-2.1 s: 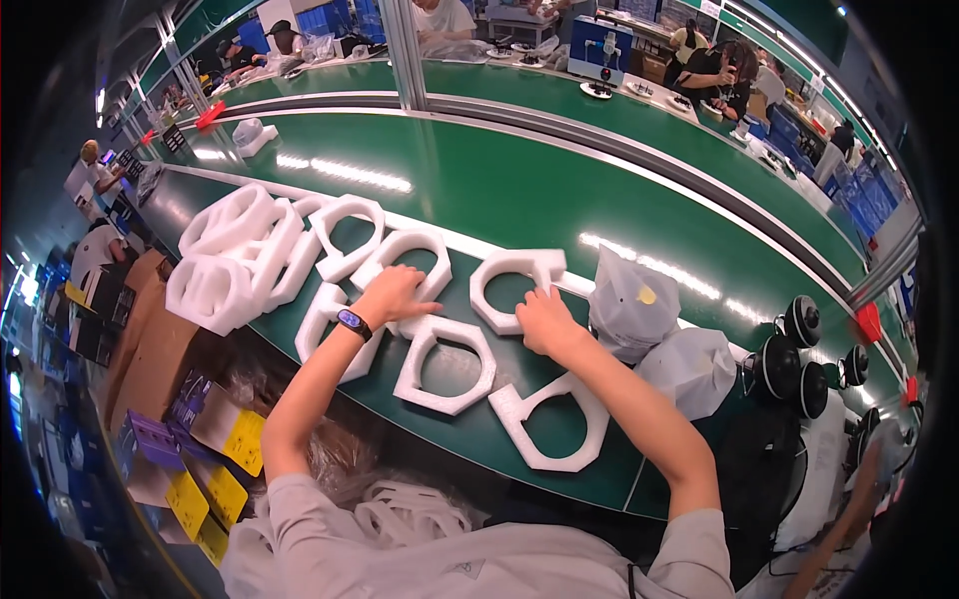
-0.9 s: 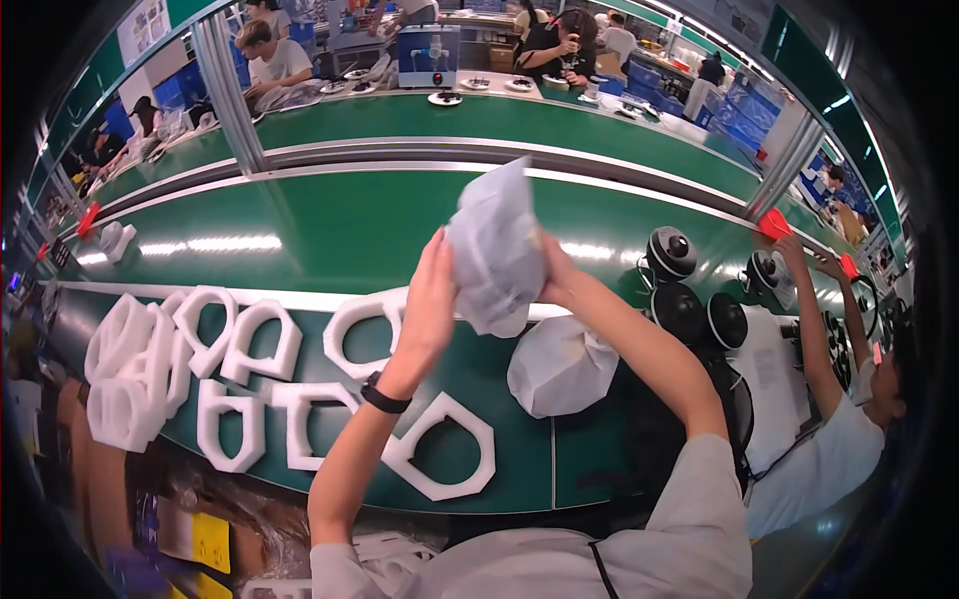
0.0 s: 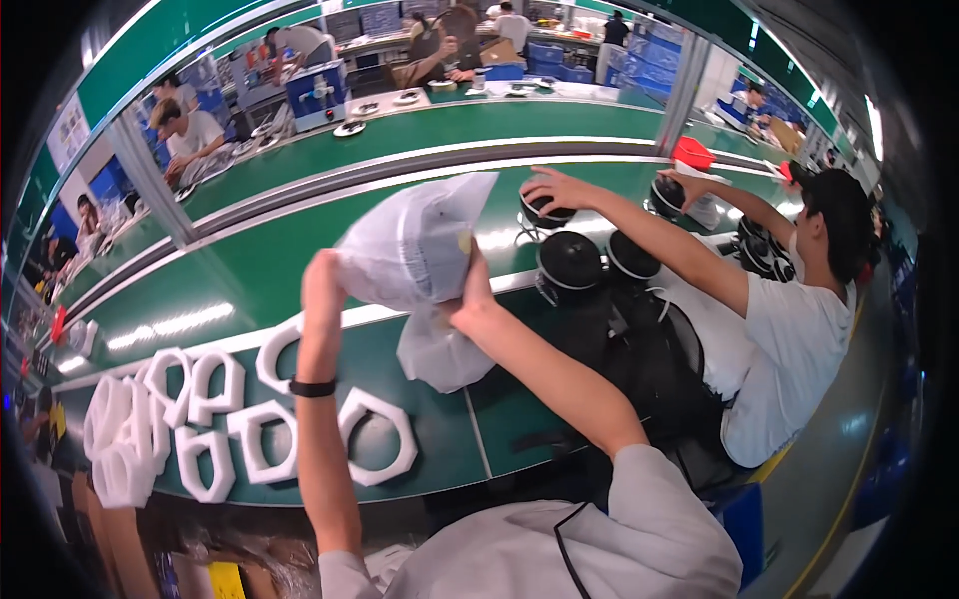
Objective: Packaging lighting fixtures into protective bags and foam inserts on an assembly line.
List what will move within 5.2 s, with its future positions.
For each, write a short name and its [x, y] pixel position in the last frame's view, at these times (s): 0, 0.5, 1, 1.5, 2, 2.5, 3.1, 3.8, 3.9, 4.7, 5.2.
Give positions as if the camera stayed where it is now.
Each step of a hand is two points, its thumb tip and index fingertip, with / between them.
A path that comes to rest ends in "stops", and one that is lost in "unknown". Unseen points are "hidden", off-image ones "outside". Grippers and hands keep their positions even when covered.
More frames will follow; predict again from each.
light fixture in white bag: [412, 247] [444, 226] [465, 224] [494, 248] [477, 261] [519, 342] [585, 233] [483, 231] [470, 241] [263, 309] [263, 337]
left hand: [339, 253]/[350, 256] [363, 209]/[368, 200] [400, 265]/[412, 258] [409, 127]/[405, 113] [517, 137]/[511, 114] [518, 292]/[526, 244] [505, 141]/[522, 140] [453, 99]/[477, 88] [469, 137]/[486, 108] [238, 325]/[248, 314] [277, 374]/[278, 377]
right hand: [468, 229]/[432, 229] [502, 222]/[460, 210] [529, 217]/[489, 200] [524, 249]/[478, 236] [476, 193]/[461, 176] [414, 245]/[416, 224] [562, 308]/[621, 228] [550, 250]/[513, 225] [562, 234]/[491, 212] [264, 336]/[272, 246] [278, 363]/[248, 308]

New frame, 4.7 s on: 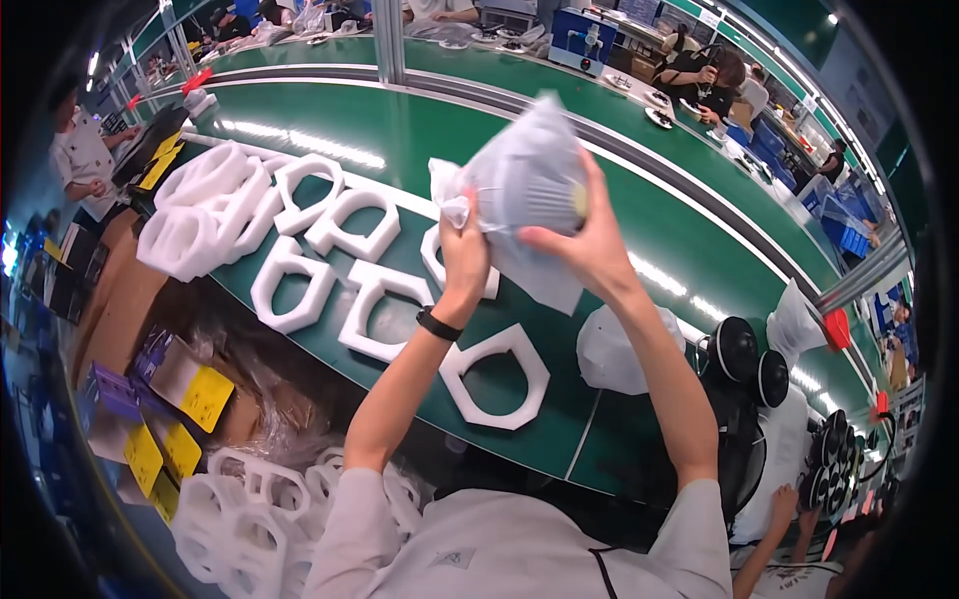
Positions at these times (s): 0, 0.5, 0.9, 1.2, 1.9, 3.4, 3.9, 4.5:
light fixture in white bag: [527, 202] [463, 214] [456, 213] [457, 215] [476, 217] [569, 135] stops
light fixture in white bag: [622, 350] [622, 350] [622, 350] [622, 350] [622, 350] [638, 348] [681, 366] [725, 419]
white foam ring insert: [444, 259] [444, 259] [444, 259] [444, 259] [476, 258] [560, 164] stops
left hand: [470, 192]/[478, 189] [442, 256]/[436, 258] [452, 272]/[435, 247] [462, 264]/[436, 233] [478, 277]/[436, 192] [610, 323]/[595, 320] [682, 318]/[657, 309] [731, 356]/[710, 361]
right hand: [527, 231]/[572, 153] [469, 252]/[464, 180] [476, 243]/[445, 180] [494, 246]/[437, 189] [507, 273]/[487, 194] [651, 327]/[658, 311] [710, 359]/[690, 339] [696, 409]/[707, 381]

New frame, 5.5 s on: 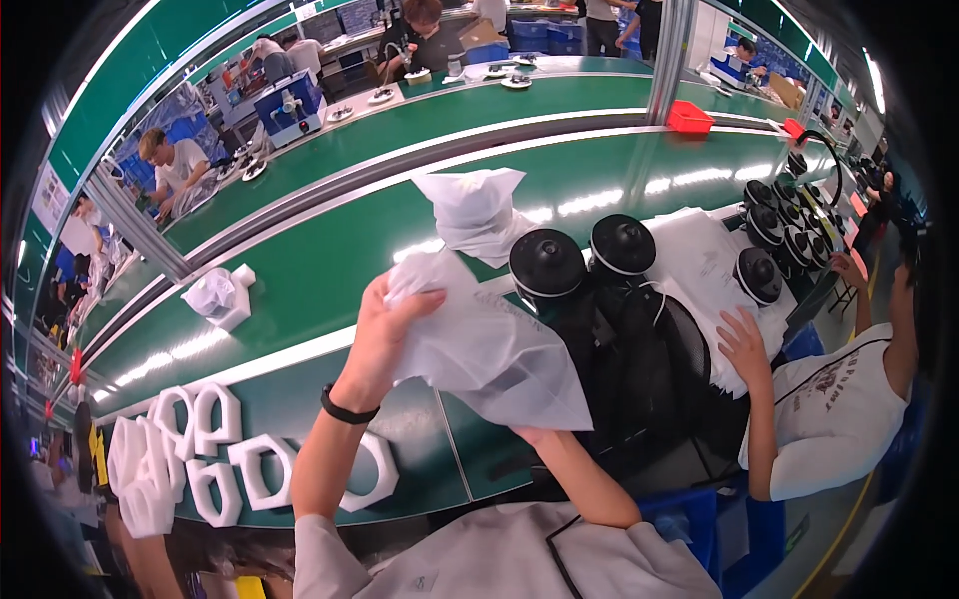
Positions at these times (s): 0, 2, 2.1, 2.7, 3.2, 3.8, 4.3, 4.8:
light fixture in white bag: [494, 352] [553, 352] [564, 372] [580, 359] [570, 351] [480, 416] [352, 517] [334, 537]
white foam ring insert: [363, 470] [363, 470] [363, 470] [363, 470] [363, 470] [363, 470] [363, 470] [478, 347]
left hand: [432, 296]/[437, 279] [525, 301]/[535, 258] [568, 315]/[600, 275] [542, 320]/[541, 281] [532, 288]/[544, 276] [389, 398]/[405, 364] [324, 525]/[322, 486] [300, 556]/[293, 514]
right hand: [532, 342]/[500, 332] [615, 339]/[550, 327] [582, 354]/[530, 383] [548, 448]/[553, 374] [622, 361]/[550, 357] [519, 471]/[502, 340] [429, 480]/[400, 411] [458, 358]/[449, 285]

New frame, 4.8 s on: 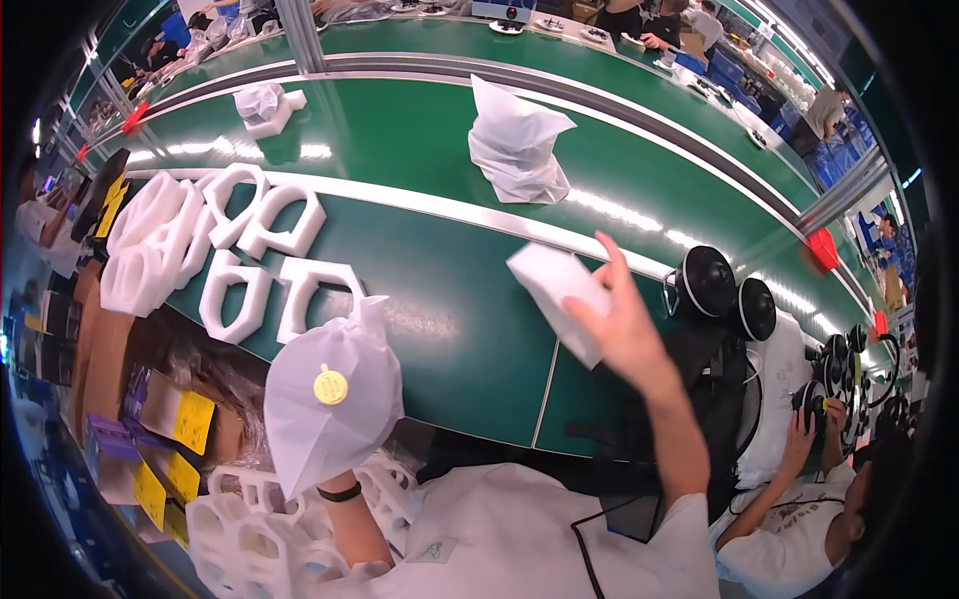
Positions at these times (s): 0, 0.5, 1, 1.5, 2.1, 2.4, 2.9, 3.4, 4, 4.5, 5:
light fixture in white bag: [333, 397] [364, 381] [373, 367] [457, 280] [474, 265] [451, 269] [460, 261] [462, 257] [490, 264] [477, 282] [493, 257]
white foam ring insert: [562, 299] [556, 279] [483, 295] [476, 305] [465, 325] [465, 325] [465, 325] [465, 325] [465, 325] [486, 333] [509, 302]
left hand: [284, 397]/[301, 352] [311, 396]/[314, 362] [325, 369]/[336, 341] [400, 251]/[435, 242] [439, 260]/[447, 249] [435, 271]/[441, 251] [451, 261]/[456, 249] [457, 240]/[458, 235] [460, 264]/[466, 242] [469, 302]/[469, 256] [486, 308]/[469, 242]
right hand: [568, 304]/[600, 236] [509, 279]/[522, 238] [478, 355]/[498, 311] [477, 352]/[495, 216] [481, 301]/[502, 222] [465, 305]/[482, 229] [473, 296]/[491, 227] [482, 288]/[483, 217] [508, 286]/[510, 215] [491, 319]/[486, 253] [504, 319]/[540, 226]

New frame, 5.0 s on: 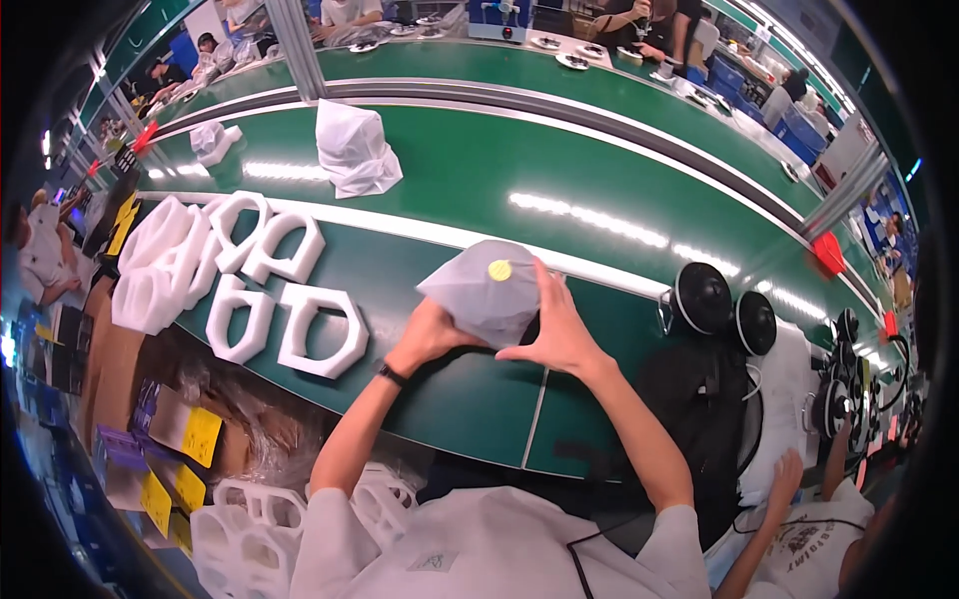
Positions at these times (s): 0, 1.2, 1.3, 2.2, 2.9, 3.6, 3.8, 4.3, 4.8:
light fixture in white bag: [489, 292] [460, 150] stops
light fixture in white bag: [355, 150] [344, 132] [351, 124] [764, 421] [746, 414] [703, 398] [658, 370] [658, 383] [683, 412]
white foam ring insert: [502, 338] [464, 187] stops
white foam ring insert: [321, 329] [321, 329] [321, 329] [321, 329] [321, 329] [321, 329] [321, 329] [429, 318] [509, 326]
left hand: [486, 340]/[469, 275] [321, 144]/[337, 141] [332, 139]/[344, 143] [617, 324]/[604, 342] [575, 271]/[568, 247] [614, 325]/[622, 310] [500, 309]/[480, 284] [358, 310]/[385, 317] [576, 363]/[583, 324]
right hand: [503, 352]/[537, 259] [350, 129]/[371, 132] [367, 125]/[384, 132] [700, 363]/[672, 328] [680, 386]/[662, 355] [678, 382]/[652, 356] [674, 390]/[651, 366] [682, 401]/[659, 371] [674, 409]/[652, 381]

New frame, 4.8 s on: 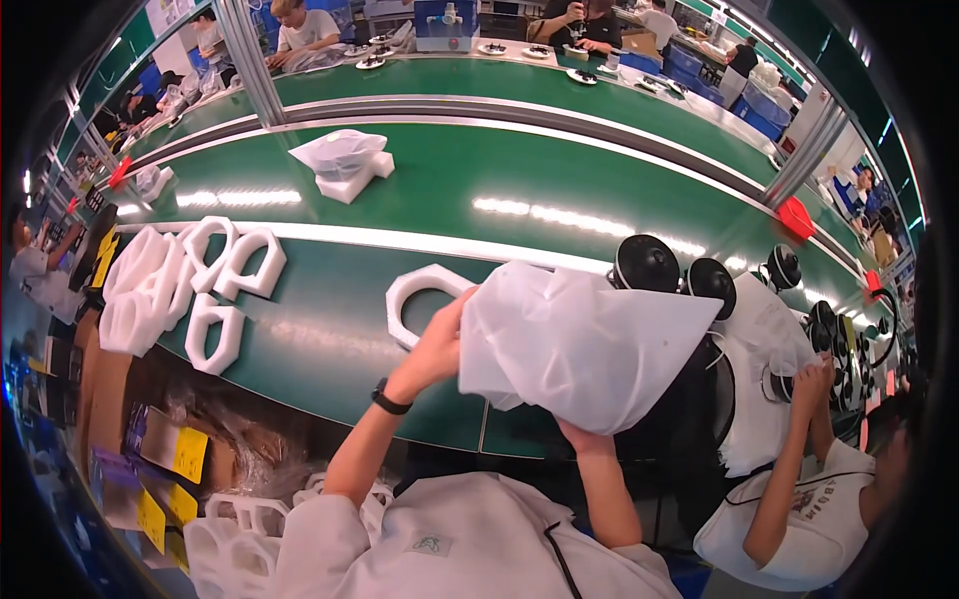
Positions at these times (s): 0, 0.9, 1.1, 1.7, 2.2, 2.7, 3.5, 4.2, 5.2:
light fixture in white bag: [584, 352] [571, 369] [561, 372] [539, 351] [579, 357] [607, 361] [608, 332] [620, 324] [587, 451]
left hand: [494, 328]/[500, 293] [493, 343]/[494, 311] [499, 359]/[501, 318] [512, 348]/[496, 299] [545, 357]/[537, 325] [532, 319]/[538, 310] [608, 337]/[602, 303] [676, 332]/[688, 307] [559, 402]/[586, 360]

